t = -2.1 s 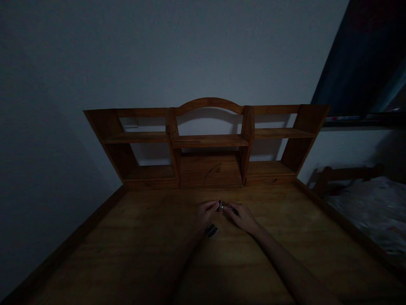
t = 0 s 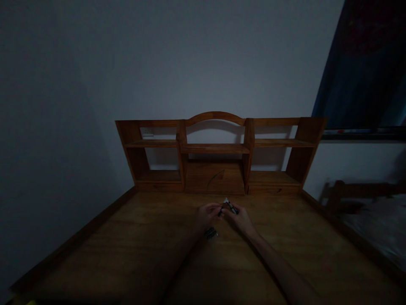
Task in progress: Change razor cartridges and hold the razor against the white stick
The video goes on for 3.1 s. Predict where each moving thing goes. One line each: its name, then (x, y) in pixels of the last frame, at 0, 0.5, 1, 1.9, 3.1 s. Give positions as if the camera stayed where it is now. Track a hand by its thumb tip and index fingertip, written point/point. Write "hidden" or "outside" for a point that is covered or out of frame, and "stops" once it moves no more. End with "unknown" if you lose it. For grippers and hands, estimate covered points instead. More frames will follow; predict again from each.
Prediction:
black and silver razor handle: (232, 208) (236, 206) (236, 206) (245, 202) (234, 207)
razor cartridge: (220, 213) (222, 209) hidden hidden (217, 241)
right hand: (224, 210)/(222, 206) (228, 206)/(226, 208) (228, 206)/(227, 209) (238, 202)/(235, 205) (232, 208)/(231, 209)

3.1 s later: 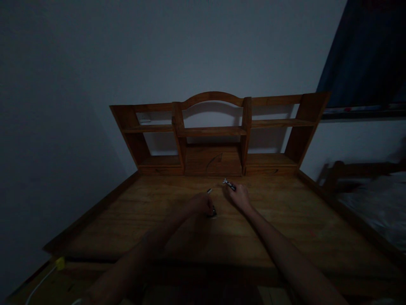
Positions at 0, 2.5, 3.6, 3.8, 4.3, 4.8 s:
flat white stick: (208, 192) hidden (209, 173) (213, 176) (214, 177) (207, 175)

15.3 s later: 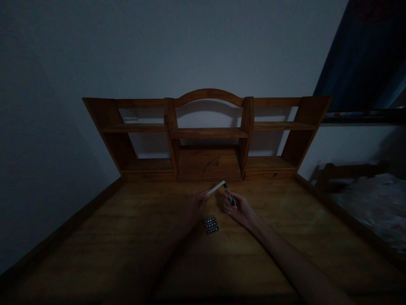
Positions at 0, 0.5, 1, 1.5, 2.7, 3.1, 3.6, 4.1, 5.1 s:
flat white stick: (215, 189) (215, 189) (214, 188) (215, 188) (216, 187) (217, 188) (215, 185) (213, 184) (211, 181)

